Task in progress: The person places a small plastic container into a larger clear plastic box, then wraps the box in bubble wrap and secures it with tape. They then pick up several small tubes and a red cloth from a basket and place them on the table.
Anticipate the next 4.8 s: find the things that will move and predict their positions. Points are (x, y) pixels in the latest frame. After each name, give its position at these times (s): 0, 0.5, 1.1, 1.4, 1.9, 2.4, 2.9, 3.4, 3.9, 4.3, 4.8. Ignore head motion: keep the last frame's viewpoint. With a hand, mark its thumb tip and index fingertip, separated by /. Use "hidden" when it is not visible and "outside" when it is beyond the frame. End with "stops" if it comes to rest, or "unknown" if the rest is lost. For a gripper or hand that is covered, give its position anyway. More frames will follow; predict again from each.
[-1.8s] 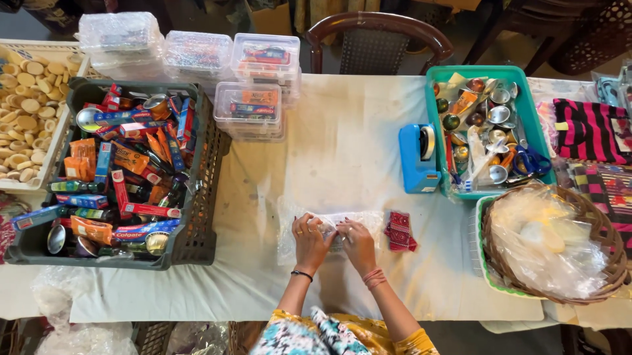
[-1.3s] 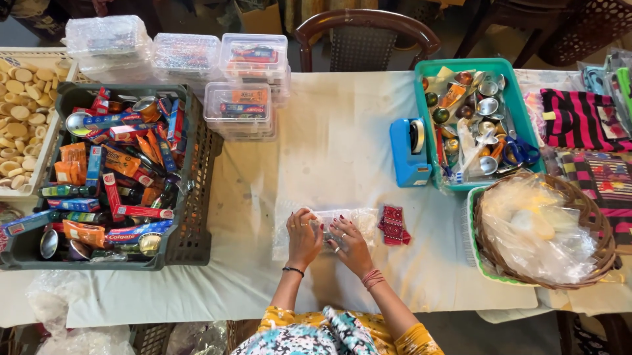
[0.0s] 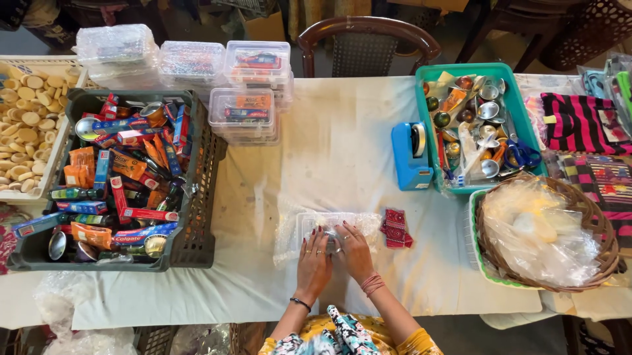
left hand: (328, 255)/(326, 236) (325, 256)/(326, 235) (326, 249)/(328, 236) (327, 244)/(333, 226) (325, 246)/(334, 234) (326, 247)/(335, 236) (327, 246)/(335, 235) stops
right hand: (337, 240)/(337, 227) (337, 235)/(336, 231) (338, 245)/(334, 234) (340, 245)/(335, 236) (348, 239)/(342, 232) (428, 167)/(435, 165) (430, 163)/(433, 165) (431, 173)/(435, 170) (422, 184)/(432, 183) (356, 221)/(364, 215) (337, 230)/(348, 228)

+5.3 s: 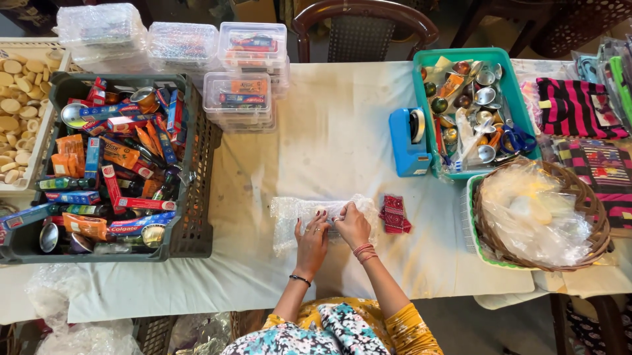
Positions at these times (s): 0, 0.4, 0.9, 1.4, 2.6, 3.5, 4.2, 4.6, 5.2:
left hand: (326, 231)/(329, 228) (326, 228)/(328, 217) (315, 216)/(307, 208) (309, 220)/(298, 212) (316, 210)/(314, 205) (328, 222)/(326, 217) (320, 222)/(325, 215) (326, 221)/(326, 206) (322, 229)/(329, 209)
right hand: (335, 217)/(345, 214) (341, 230)/(351, 226) (333, 261)/(335, 266) (351, 216)/(349, 216) (335, 225)/(330, 212) (343, 217)/(344, 213) (332, 219)/(335, 204) (338, 216)/(335, 208) (332, 227)/(332, 213)

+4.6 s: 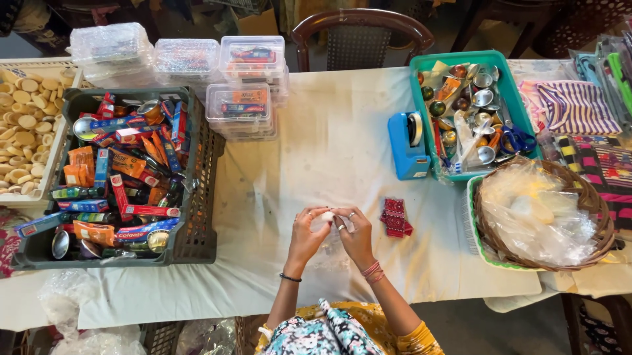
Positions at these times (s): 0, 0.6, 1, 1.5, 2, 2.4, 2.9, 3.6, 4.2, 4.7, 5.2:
clear plastic box: (328, 233) (328, 232) (325, 229) (318, 217) (315, 211) (317, 195) (319, 195) (323, 198) (324, 196) (321, 198) (307, 194)
bubble wrap sheet: (328, 230) (328, 230) (325, 226) (319, 214) (316, 208) (319, 193) (321, 192) (323, 195) (325, 193) (321, 197) (308, 188)
left hand: (327, 223)/(326, 208) (323, 231)/(329, 211) (323, 227)/(328, 215) (317, 214)/(319, 203) (314, 210)/(316, 198) (318, 200)/(318, 190) (319, 202)/(319, 192) (320, 204)/(317, 195) (320, 205)/(320, 191) (321, 206)/(313, 184) (304, 216)/(299, 207)
right hand: (339, 218)/(335, 210) (333, 229)/(332, 215) (336, 224)/(335, 214) (428, 157)/(431, 151) (424, 147)/(425, 149) (422, 170)/(417, 170) (390, 192)/(384, 184) (323, 199)/(328, 181) (323, 201)/(340, 176) (327, 204)/(339, 176) (359, 204)/(359, 197)

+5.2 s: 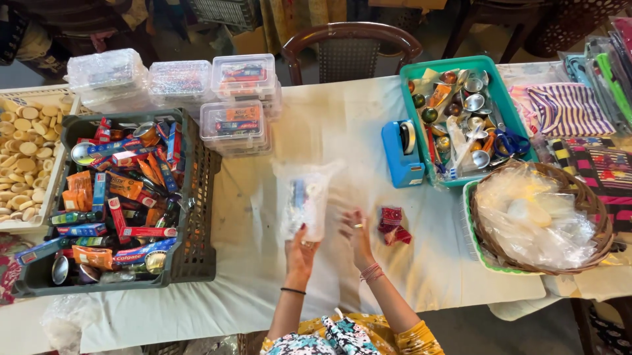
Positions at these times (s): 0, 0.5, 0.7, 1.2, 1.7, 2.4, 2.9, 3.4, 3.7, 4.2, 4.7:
clear plastic box: (305, 207) (328, 242) (322, 236) (329, 233) (330, 230) (333, 231) stops
bubble wrap sheet: (305, 201) (326, 235) (320, 230) (327, 229) (328, 226) (331, 227) (338, 230) (336, 233) (334, 231) stops
left hand: (302, 230)/(298, 220) (289, 232)/(305, 224) (309, 224)/(307, 212) (330, 244)/(302, 210) (338, 242)/(318, 206) (337, 244)/(310, 207) (327, 228)/(316, 233) (326, 231)/(324, 235) (322, 228)/(318, 214) (327, 227)/(328, 217) (324, 225)/(322, 221)
right hand: (357, 215)/(357, 208) (339, 232)/(339, 212) (327, 235)/(346, 204) (345, 222)/(348, 202) (338, 227)/(342, 204) (344, 222)/(348, 206) (357, 218)/(360, 209) (344, 211)/(358, 201) (350, 223)/(356, 210) (338, 235)/(341, 212) (338, 234)/(344, 213)

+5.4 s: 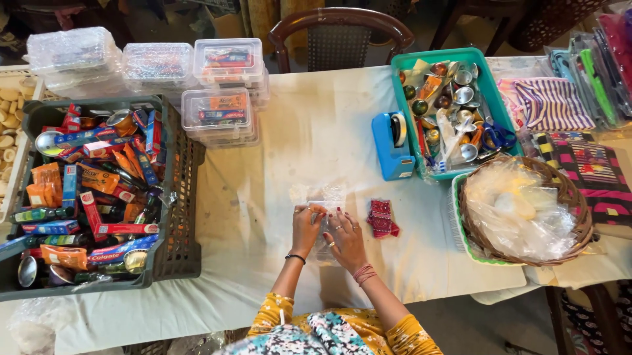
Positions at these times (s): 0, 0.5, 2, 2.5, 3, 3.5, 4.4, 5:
right hand: (328, 234)/(331, 217) (326, 236)/(330, 215) (325, 238)/(331, 209) (323, 234)/(331, 208) (325, 233)/(332, 211) (327, 228)/(334, 205) (410, 157)/(409, 158) (414, 171)/(411, 173)

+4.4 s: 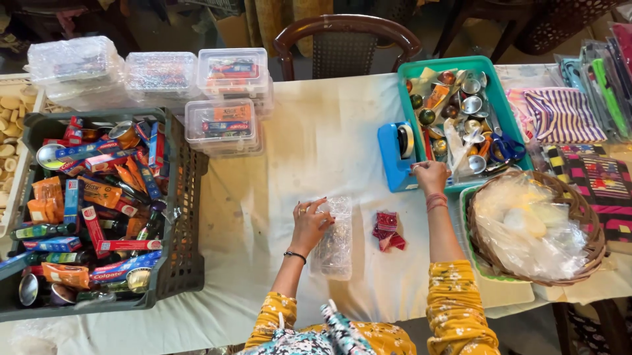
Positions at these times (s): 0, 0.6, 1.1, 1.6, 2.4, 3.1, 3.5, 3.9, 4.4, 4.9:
left hand: (331, 221)/(330, 220) (331, 221)/(329, 219) (330, 219)/(328, 214) (328, 220)/(326, 215) (329, 221)/(323, 210) (332, 221)/(322, 212) (331, 221)/(322, 212) (330, 222)/(324, 214) (327, 223)/(318, 216) (326, 236)/(321, 229)
right hand: (415, 165)/(414, 165) (418, 178)/(415, 180) (365, 214)/(363, 211) (334, 219)/(336, 218) (337, 217)/(338, 218) (338, 222)/(346, 215) (338, 225)/(344, 219) (340, 224)/(343, 217) (337, 227)/(342, 222) (336, 227)/(337, 219)

